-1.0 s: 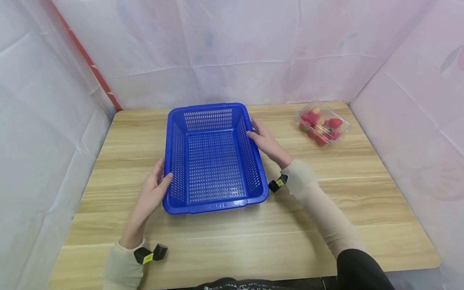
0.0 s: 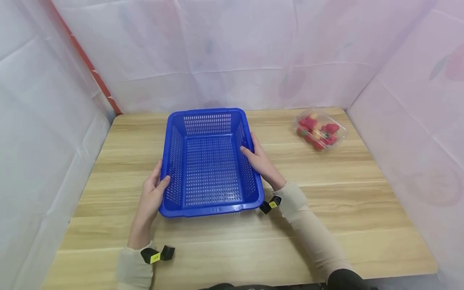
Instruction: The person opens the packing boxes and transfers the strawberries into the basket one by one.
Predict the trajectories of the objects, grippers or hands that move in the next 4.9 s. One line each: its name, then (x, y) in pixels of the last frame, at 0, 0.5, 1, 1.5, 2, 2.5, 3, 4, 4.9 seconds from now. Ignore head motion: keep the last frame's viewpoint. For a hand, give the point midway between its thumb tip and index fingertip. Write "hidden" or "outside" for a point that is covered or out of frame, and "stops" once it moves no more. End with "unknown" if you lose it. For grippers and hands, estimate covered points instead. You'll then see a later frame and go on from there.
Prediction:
clear plastic strawberry box: (319, 131) (319, 131) (319, 131) (319, 131) (315, 132) (303, 139) (296, 153) (295, 161) (294, 161)
left hand: (169, 168) (169, 168) (168, 169) (169, 169) (168, 168) (169, 169) (172, 159) (303, 218) (289, 183)
right hand: (254, 137) (284, 132) (315, 134) (320, 134) (318, 137) (312, 150) (313, 167) (303, 173) (287, 180)

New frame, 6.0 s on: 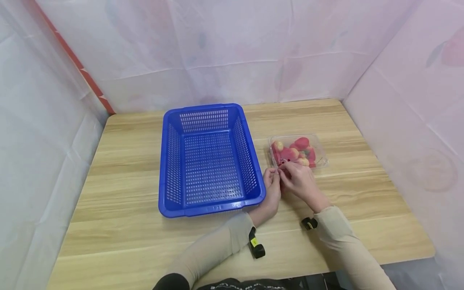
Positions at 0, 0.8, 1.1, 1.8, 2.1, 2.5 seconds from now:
right hand: (289, 172) (292, 167) (296, 161) (294, 129) (288, 111) (280, 100)

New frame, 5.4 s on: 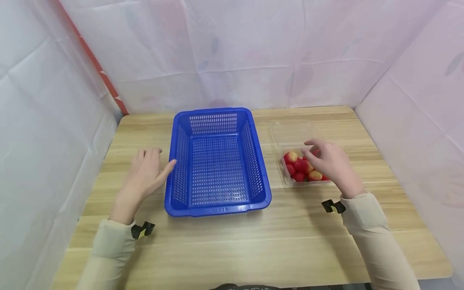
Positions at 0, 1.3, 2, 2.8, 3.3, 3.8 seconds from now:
red strawberry with pale top: (291, 157) (290, 153) (291, 152) (292, 146) (281, 137) (254, 126)
right hand: (312, 148) (301, 153) (301, 153) (305, 148) (293, 139) (261, 125)

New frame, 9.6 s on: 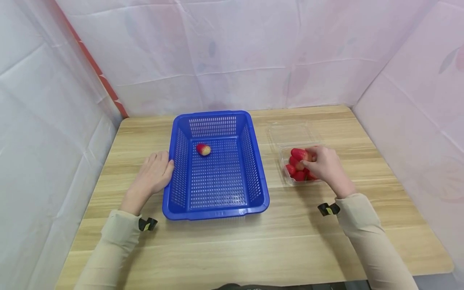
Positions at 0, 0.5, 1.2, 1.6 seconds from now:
red strawberry with pale top: (301, 155) (289, 145) (254, 133) (235, 130)
right hand: (313, 157) (301, 148) (264, 136) (245, 134)

